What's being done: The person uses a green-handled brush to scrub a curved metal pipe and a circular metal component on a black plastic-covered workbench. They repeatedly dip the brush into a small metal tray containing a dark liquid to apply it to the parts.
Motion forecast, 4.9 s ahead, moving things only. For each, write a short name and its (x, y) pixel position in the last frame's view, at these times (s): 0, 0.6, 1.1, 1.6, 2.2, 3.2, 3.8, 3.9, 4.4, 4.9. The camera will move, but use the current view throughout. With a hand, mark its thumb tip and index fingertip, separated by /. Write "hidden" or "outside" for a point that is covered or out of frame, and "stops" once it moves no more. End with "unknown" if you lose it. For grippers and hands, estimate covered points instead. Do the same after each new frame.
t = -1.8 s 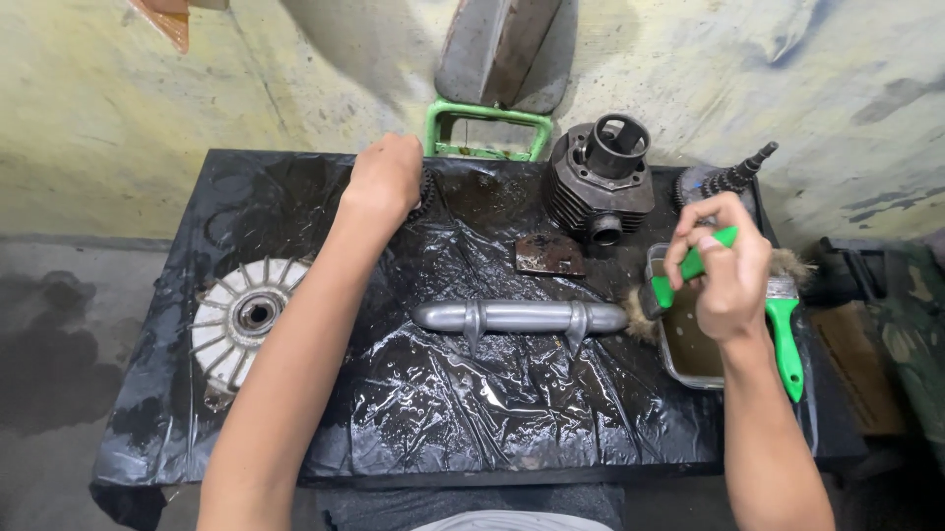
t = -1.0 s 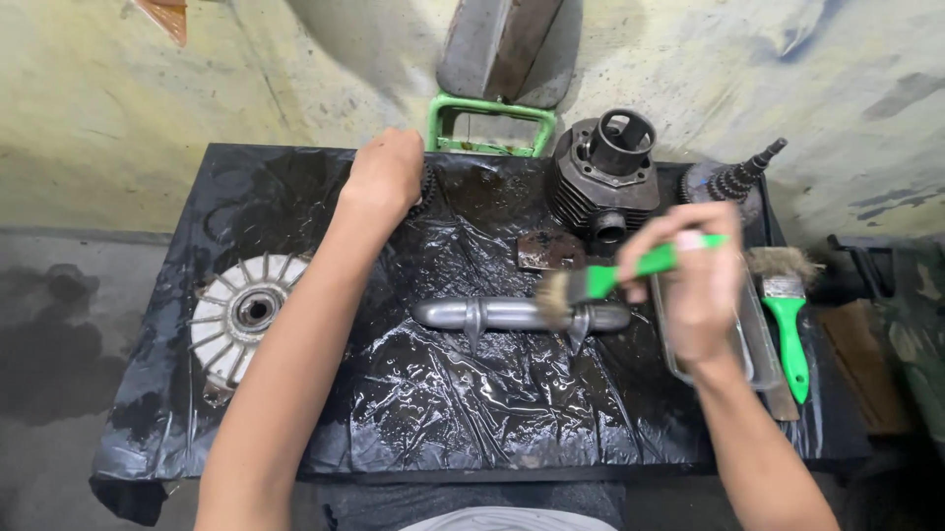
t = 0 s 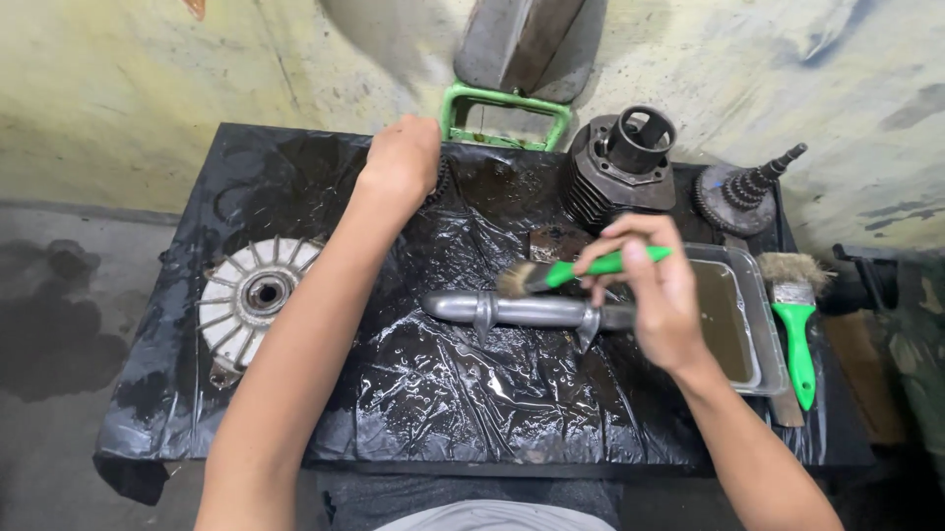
green-handled paintbrush: (579, 268) (618, 277) (603, 287) (616, 281) (628, 286) (615, 269) (625, 269) (614, 269) (598, 278) (611, 279)
left hand: (424, 163)/(422, 163) (423, 164)/(420, 166) (427, 187)/(419, 171) (427, 179)/(419, 171) (430, 174)/(419, 154) (444, 181)/(424, 172) (441, 181)/(423, 171) (442, 181)/(424, 171) (439, 180)/(422, 174) (434, 182)/(435, 180)
right hand: (635, 243)/(614, 234) (678, 256)/(660, 241) (658, 270)/(638, 250) (678, 262)/(655, 240) (695, 259)/(669, 233) (679, 227)/(660, 208) (676, 238)/(662, 225) (669, 242)/(652, 227) (655, 264)/(631, 239) (667, 265)/(650, 240)

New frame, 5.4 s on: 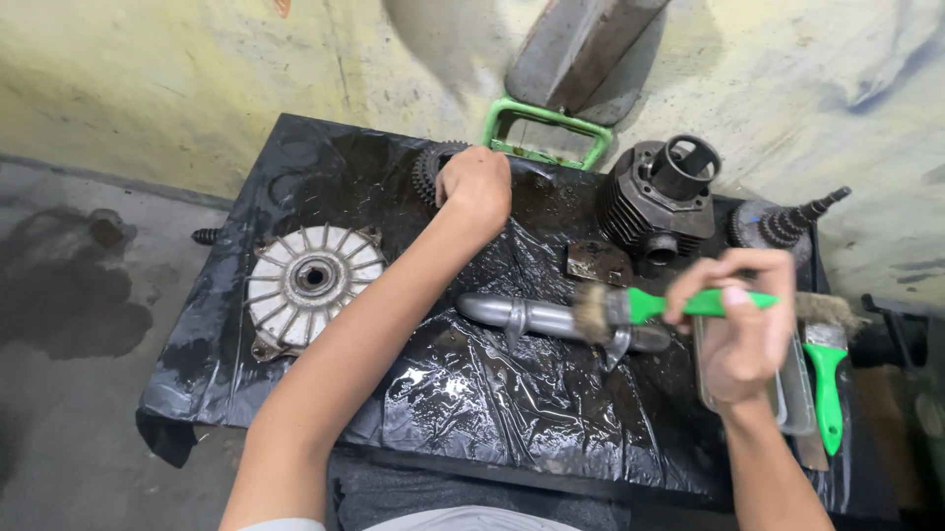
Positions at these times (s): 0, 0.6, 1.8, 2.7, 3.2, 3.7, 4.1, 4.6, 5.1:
green-handled paintbrush: (667, 305) (516, 282) (408, 255) (392, 264) (436, 279) (443, 278) (420, 268) (434, 266) (419, 295)
left hand: (478, 197)/(477, 187) (292, 88)/(322, 125) (720, 486)/(699, 511) (394, 152)/(352, 191) (387, 164)/(366, 197) (393, 166)/(367, 201) (384, 164)/(358, 199) (374, 165)/(358, 195) (371, 163)/(354, 196)
right hand: (730, 291)/(726, 270) (556, 275)/(535, 264) (428, 227)/(412, 227) (423, 260)/(402, 254) (461, 275)/(439, 260) (465, 280)/(441, 274) (447, 276)/(417, 266) (469, 267)/(441, 256) (450, 300)/(417, 288)

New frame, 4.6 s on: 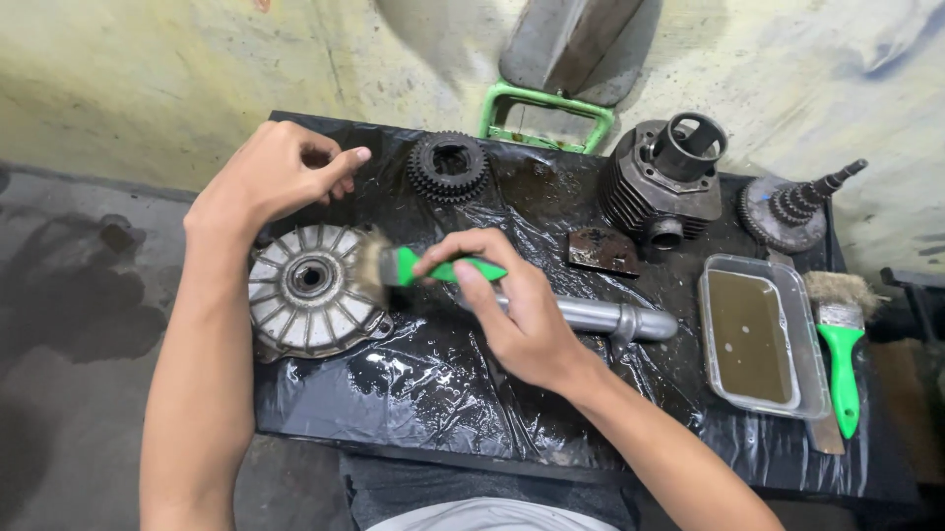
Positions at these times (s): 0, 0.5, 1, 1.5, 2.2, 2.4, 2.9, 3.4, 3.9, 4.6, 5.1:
green-handled paintbrush: (425, 267) (412, 298) (387, 306) (374, 310) (370, 333) (356, 327) (328, 316) (307, 306) (293, 277) (356, 200) (385, 201)
left hand: (363, 164)/(348, 195) (359, 162)/(345, 196) (363, 164)/(345, 195) (358, 169)/(342, 198) (348, 161)/(336, 191) (348, 158)/(334, 190) (350, 153)/(335, 191) (333, 128)/(327, 187) (222, 54)/(277, 149) (197, 54)/(271, 138) (218, 59)/(282, 146)
right hand: (461, 267)/(432, 256) (444, 301)/(410, 290) (421, 319)/(382, 307) (409, 324)/(370, 301) (405, 338)/(366, 311) (391, 340)/(355, 304) (359, 337)/(316, 292) (335, 321)/(298, 281) (318, 293)/(284, 261) (375, 199)/(354, 172) (414, 183)/(394, 163)

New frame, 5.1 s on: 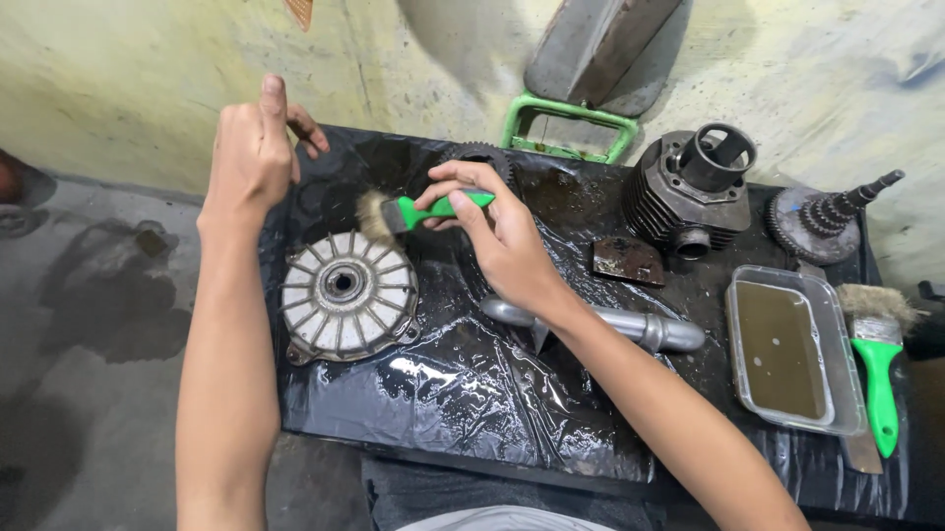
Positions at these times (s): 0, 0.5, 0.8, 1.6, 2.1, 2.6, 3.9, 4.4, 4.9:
green-handled paintbrush: (424, 211) (434, 229) (443, 231) (464, 260) (454, 293) (448, 295) (396, 326) (373, 320) (347, 303)
right hand: (453, 194)/(432, 175) (475, 203)/(451, 189) (471, 211)/(451, 196) (493, 237)/(473, 222) (478, 261)/(452, 242) (478, 273)/(448, 250) (433, 295)/(402, 288) (408, 297)/(375, 283) (383, 287)/(352, 271)

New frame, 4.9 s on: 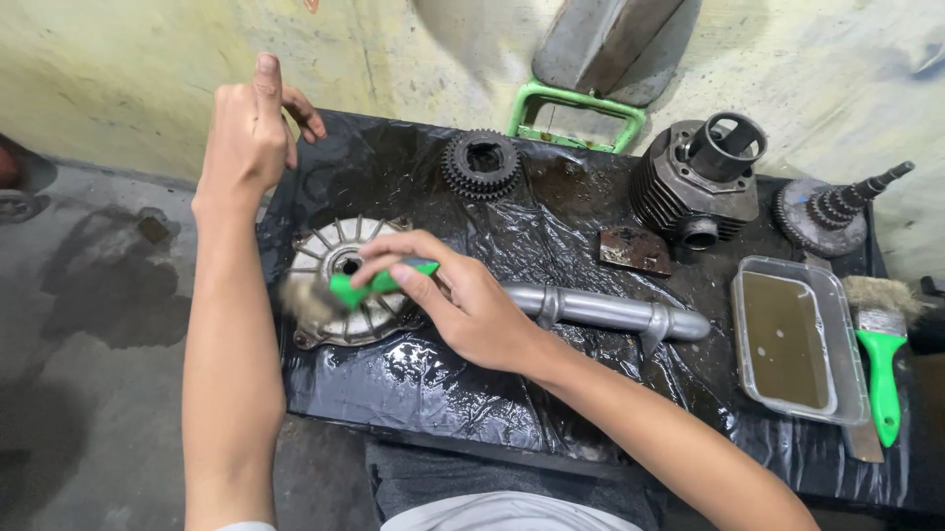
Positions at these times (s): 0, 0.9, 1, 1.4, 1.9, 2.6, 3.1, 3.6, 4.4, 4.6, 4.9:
green-handled paintbrush: (357, 286) (354, 240) (382, 209) (394, 242) (367, 259) (665, 255) (687, 252) (709, 259) (681, 275) (685, 274) (684, 262)
left hand: (271, 56)/(322, 142) (246, 51)/(309, 132) (250, 52)/(310, 138) (252, 54)/(313, 134) (259, 55)/(315, 140) (326, 74)/(368, 148) (603, 148)/(576, 181) (724, 82)/(669, 135) (695, 152)/(677, 143) (564, 155)/(560, 137) (502, 184)/(494, 164)
right hand: (394, 270)/(362, 254) (384, 234)/(364, 205) (405, 212)/(388, 181) (425, 228)/(405, 203) (403, 258)/(377, 234) (701, 201)/(683, 190) (747, 193)/(718, 177) (755, 198)/(726, 181) (740, 214)/(725, 181) (754, 216)/(737, 187) (750, 221)/(730, 200)

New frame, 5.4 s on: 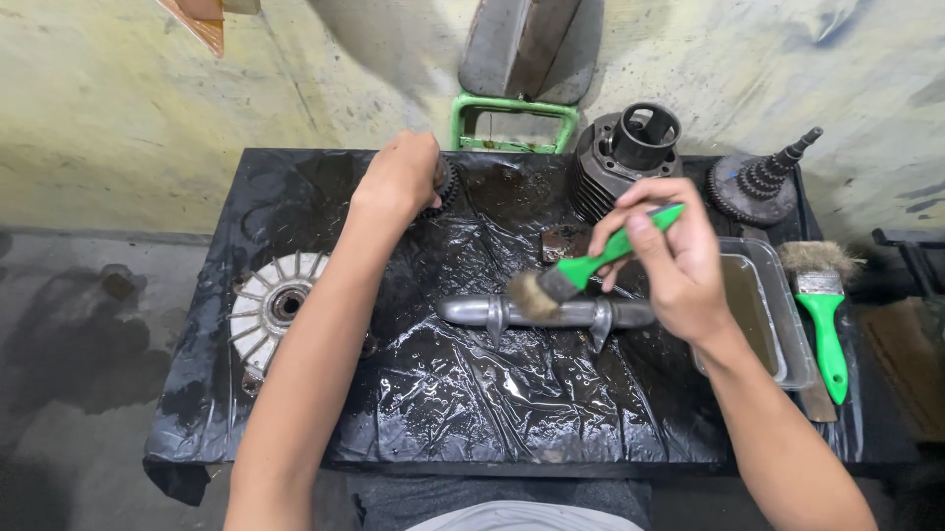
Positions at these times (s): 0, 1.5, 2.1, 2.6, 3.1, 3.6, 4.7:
green-handled paintbrush: (594, 261) (603, 250) (612, 256) (592, 257) (587, 240) (614, 242) (618, 252)
right hand: (637, 217)/(627, 200) (625, 220)/(635, 197) (628, 226)/(646, 213) (610, 235)/(627, 219) (602, 221)/(619, 205) (632, 207)/(653, 193) (632, 207)/(647, 191)

